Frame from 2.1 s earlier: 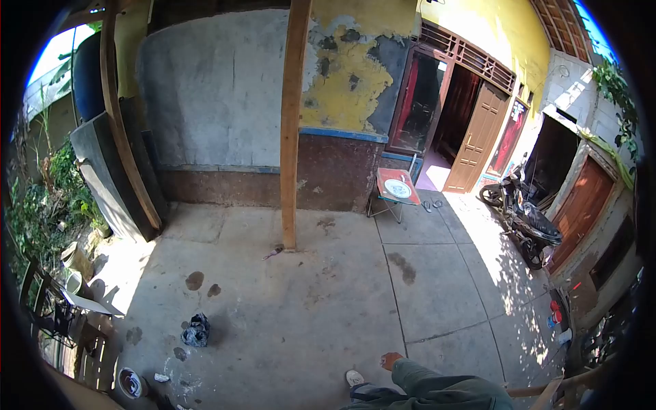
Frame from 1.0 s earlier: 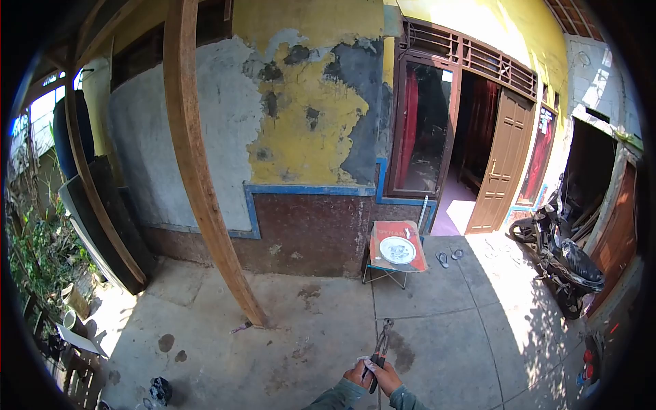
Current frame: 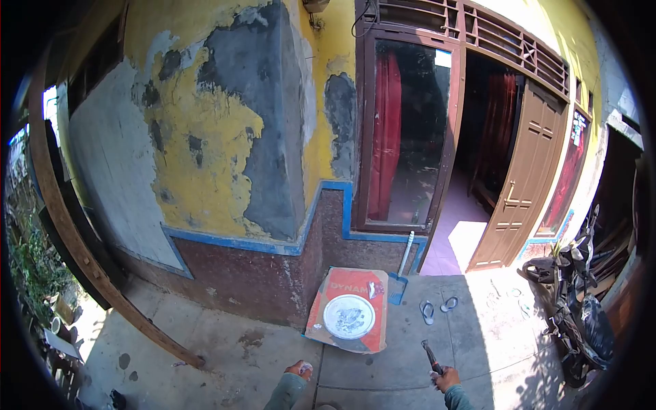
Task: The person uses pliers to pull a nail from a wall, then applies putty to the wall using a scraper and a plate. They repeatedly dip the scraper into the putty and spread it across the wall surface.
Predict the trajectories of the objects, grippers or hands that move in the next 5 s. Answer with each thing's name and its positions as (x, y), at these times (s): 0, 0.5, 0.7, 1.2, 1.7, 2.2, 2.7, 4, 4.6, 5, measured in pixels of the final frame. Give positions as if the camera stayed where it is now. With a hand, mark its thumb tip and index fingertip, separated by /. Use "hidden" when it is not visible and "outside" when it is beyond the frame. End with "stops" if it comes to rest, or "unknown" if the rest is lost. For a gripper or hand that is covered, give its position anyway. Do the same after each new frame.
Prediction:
long metal pincer pliers with black and orange handles: (433, 360) (428, 221) (418, 203) (373, 104) (343, 60) (337, 57) (337, 57) (334, 53) stops
left hand: (309, 369)/(305, 366) (299, 256)/(296, 254) (304, 218)/(300, 217) (314, 108)/(315, 97) (294, 95)/(295, 80) stops
right hand: (429, 374)/(436, 376) (431, 234)/(428, 233) (423, 210)/(418, 210) (379, 113)/(374, 112) (344, 65)/(342, 63) (339, 61)/(336, 58) (341, 60)/(341, 58) (347, 50)/(341, 46) stops

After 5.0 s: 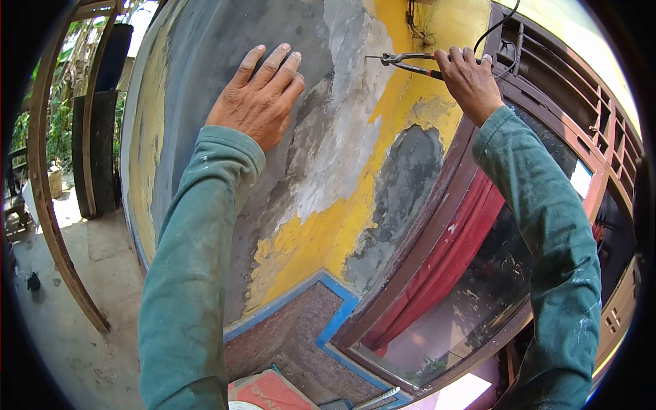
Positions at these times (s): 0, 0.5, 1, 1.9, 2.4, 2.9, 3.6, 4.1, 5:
right hand: (456, 71)/(443, 50) (452, 71)/(444, 55) (458, 70)/(455, 63) (461, 62)/(454, 51) (459, 66)/(452, 53) (461, 68)/(454, 57) (457, 81)/(454, 76) (460, 59)/(452, 45) (455, 93)/(455, 94)

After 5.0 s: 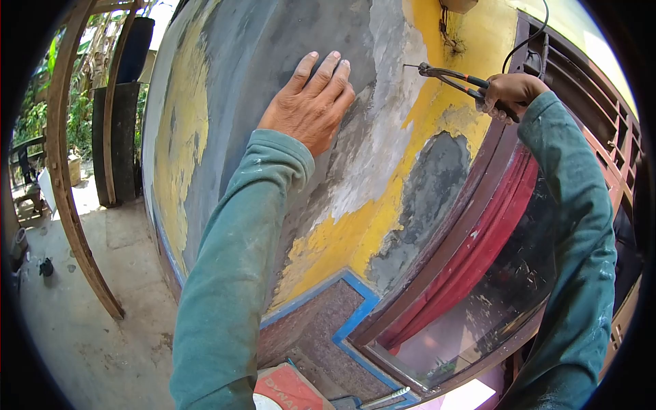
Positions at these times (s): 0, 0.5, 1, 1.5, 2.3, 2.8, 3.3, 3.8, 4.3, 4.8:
right hand: (488, 108)/(488, 108) (490, 115)/(488, 110) (498, 73)/(492, 60) (499, 75)/(489, 60) (487, 112)/(484, 113) (490, 106)/(487, 103) (492, 99)/(489, 89) (491, 108)/(488, 105) (497, 107)/(489, 100) (495, 105)/(488, 86)

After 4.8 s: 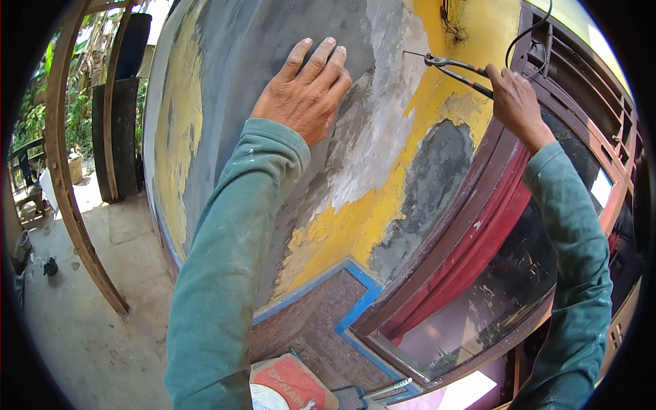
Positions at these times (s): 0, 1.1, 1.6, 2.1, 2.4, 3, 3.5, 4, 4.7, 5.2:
long metal pincer pliers with black and orange handles: (466, 74) (471, 81) (463, 90) (471, 65) (474, 78) (494, 350) (322, 396) (297, 379) stops
thin metal nail: (414, 53) (413, 53) (413, 54) (415, 52) (416, 53) (491, 312) (300, 380) (279, 363) stops
flat reddish putty scraper: hidden hidden hidden hidden hidden (308, 409) (308, 409) (308, 409) (308, 409) (293, 403)
left hand: (328, 99)/(341, 72) (325, 98)/(338, 71) (323, 100)/(339, 70) (325, 99)/(341, 70) (324, 97)/(339, 70) (309, 213)/(321, 189) outside outside outside outside
right hand: (498, 93)/(491, 73) (494, 107)/(491, 105) (487, 108)/(488, 107) (504, 69)/(493, 54) (504, 102)/(497, 98) (487, 373)/(490, 362) (327, 406)/(336, 398) (304, 391)/(310, 379) outside/(322, 409) (306, 404)/(304, 401)

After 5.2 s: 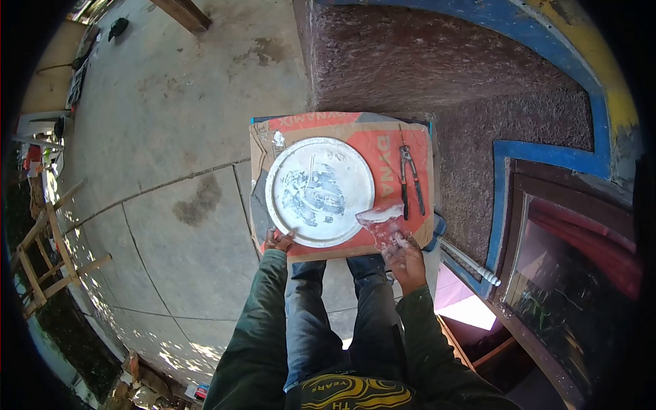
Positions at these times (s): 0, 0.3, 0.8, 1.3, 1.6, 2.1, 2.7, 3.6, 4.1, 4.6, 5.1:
flat reddish putty scraper: (382, 223) (361, 178) (340, 163) (335, 169) (333, 187) (462, 224) hidden hidden hidden hidden hidden
left hand: (291, 232)/(281, 223) (301, 231)/(292, 219) (303, 234)/(295, 223) (303, 235)/(294, 222) (301, 232)/(293, 221) (259, 189)/(252, 178) unknown
right hand: (398, 235)/(399, 228) (360, 185)/(357, 173) (348, 178)/(340, 164) (337, 180)/(331, 166) (343, 196)/(338, 183) (483, 222)/(476, 196) unknown

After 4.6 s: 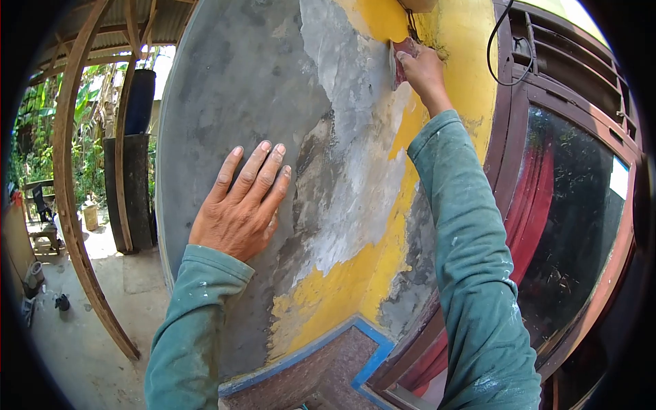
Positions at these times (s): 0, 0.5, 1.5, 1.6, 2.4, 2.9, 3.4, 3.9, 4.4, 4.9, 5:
flat reddish putty scraper: (403, 60) (411, 57) (395, 47) (388, 54) (422, 118) (350, 137) (348, 90) (408, 79) (374, 165) (373, 138) (352, 176)
right hand: (402, 53)/(404, 52) (420, 61)/(416, 51) (407, 54)/(401, 41) (397, 67)/(389, 54) (422, 115)/(420, 106) (374, 132)/(367, 116) (367, 95)/(357, 81) (413, 87)/(408, 75) (378, 188)/(374, 175) (371, 162)/(372, 148) (357, 196)/(355, 178)

